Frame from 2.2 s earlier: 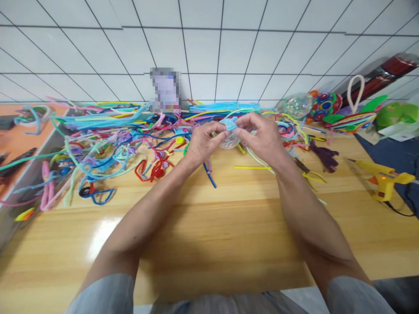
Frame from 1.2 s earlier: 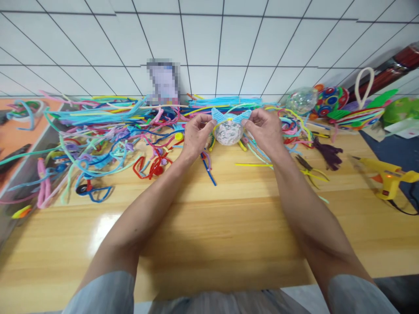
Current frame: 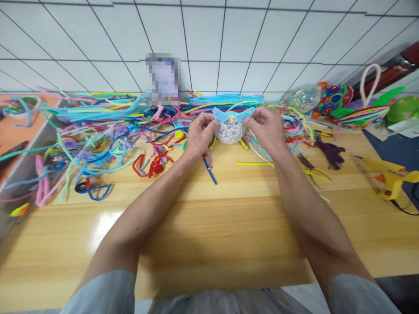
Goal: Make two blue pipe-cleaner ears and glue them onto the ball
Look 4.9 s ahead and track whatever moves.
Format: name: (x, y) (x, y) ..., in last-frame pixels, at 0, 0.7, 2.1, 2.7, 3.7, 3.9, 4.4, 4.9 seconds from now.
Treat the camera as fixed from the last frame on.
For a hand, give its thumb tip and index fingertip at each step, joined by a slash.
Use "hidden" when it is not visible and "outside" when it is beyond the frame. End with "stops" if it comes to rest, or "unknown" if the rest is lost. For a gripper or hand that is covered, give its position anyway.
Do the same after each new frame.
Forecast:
clear faceted ball with blue and yellow base: (230, 129) (230, 129) (230, 129) (230, 129) (230, 132) (223, 149) (221, 157) (223, 158)
blue pipe-cleaner ear: (220, 115) (220, 115) (234, 123) (234, 177) (230, 179) stops
blue pipe-cleaner ear: (247, 114) (246, 114) (236, 180) stops
yellow hot glue gun: (392, 175) (392, 175) (392, 175) (392, 175) outside (344, 162) (258, 176) (255, 178)
left hand: (220, 118)/(215, 123) (220, 119)/(215, 123) (231, 129)/(225, 129) (231, 177)/(226, 174) (231, 148)/(224, 118) (227, 163)/(213, 132) (228, 174)/(213, 140) (230, 175)/(217, 141)
right hand: (242, 117)/(251, 124) (240, 117)/(250, 124) (242, 180)/(241, 178) (371, 184)/(372, 187) (391, 160)/(385, 164) (320, 166)/(321, 162) (258, 177)/(253, 167) (258, 178)/(250, 167)

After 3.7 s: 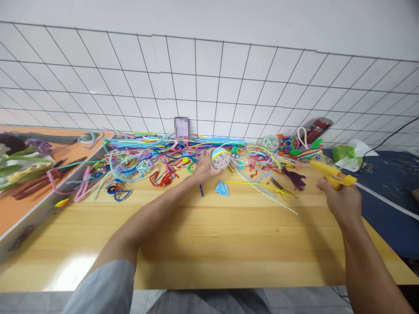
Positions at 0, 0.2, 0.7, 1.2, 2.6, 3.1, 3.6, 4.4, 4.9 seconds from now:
clear faceted ball with blue and yellow base: (220, 159) (215, 169) (213, 174) stops
yellow hot glue gun: (333, 174) (281, 173) (234, 181) (234, 185) (228, 187) stops
left hand: (221, 170)/(216, 150) (218, 180)/(209, 158) (219, 188)/(208, 162) stops
right hand: (318, 177)/(320, 182) (272, 178)/(276, 177) (237, 186)/(233, 178) (238, 189)/(233, 180) (231, 191)/(229, 182) stops

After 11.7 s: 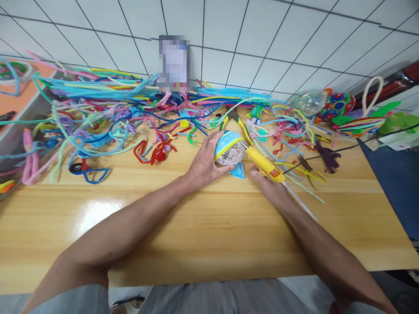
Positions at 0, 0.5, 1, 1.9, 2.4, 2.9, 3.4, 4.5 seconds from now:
yellow hot glue gun: (264, 164) (265, 163) (266, 166) (289, 157) (267, 173) (258, 174) (254, 179) hidden
right hand: (251, 171)/(252, 172) (249, 170)/(249, 161) (251, 173)/(250, 166) (270, 158)/(268, 160) (256, 175)/(257, 166) (260, 174)/(254, 164) (256, 178)/(250, 167) unknown

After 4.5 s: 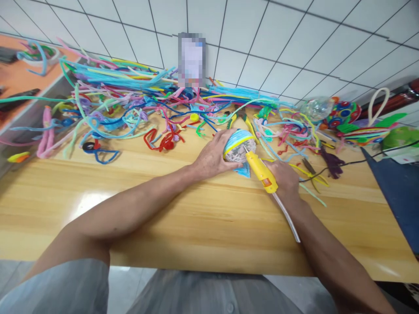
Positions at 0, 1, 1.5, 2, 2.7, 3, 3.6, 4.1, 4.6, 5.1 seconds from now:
left hand: (242, 167)/(240, 130) (241, 167)/(240, 131) (241, 168)/(240, 131) (239, 167)/(237, 131) (240, 166)/(233, 131) (239, 166)/(236, 131) (239, 165)/(237, 131) (239, 167)/(236, 131) (239, 166)/(236, 132) (238, 161)/(229, 123)

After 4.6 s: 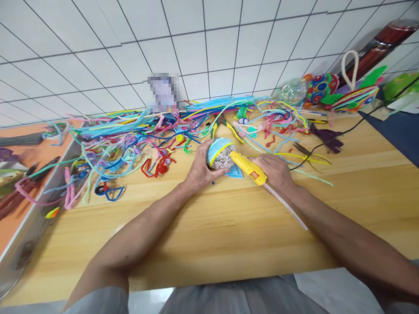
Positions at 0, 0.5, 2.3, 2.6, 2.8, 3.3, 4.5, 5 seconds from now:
clear faceted ball with blue and yellow base: (221, 154) (220, 152) (223, 144) stops
blue pipe-cleaner ear: (234, 172) (234, 172) (222, 165) (218, 160) (220, 161) (219, 166) (225, 173) (225, 171)
yellow hot glue gun: (249, 168) (255, 161) (258, 161) (258, 162) (258, 163) (269, 155) (274, 164) (274, 165)
left hand: (228, 171)/(215, 141) (226, 166)/(207, 136) (227, 168)/(222, 161) (222, 163)/(218, 160) (223, 163)/(220, 160) (226, 170)/(223, 163) (233, 175)/(234, 172) (233, 172)/(234, 167)
right hand: (249, 169)/(246, 164) (255, 162)/(250, 158) (249, 167)/(250, 161) (246, 170)/(245, 167) (246, 172)/(244, 169) (252, 166)/(249, 164) (258, 172)/(257, 173) (258, 174)/(256, 172)

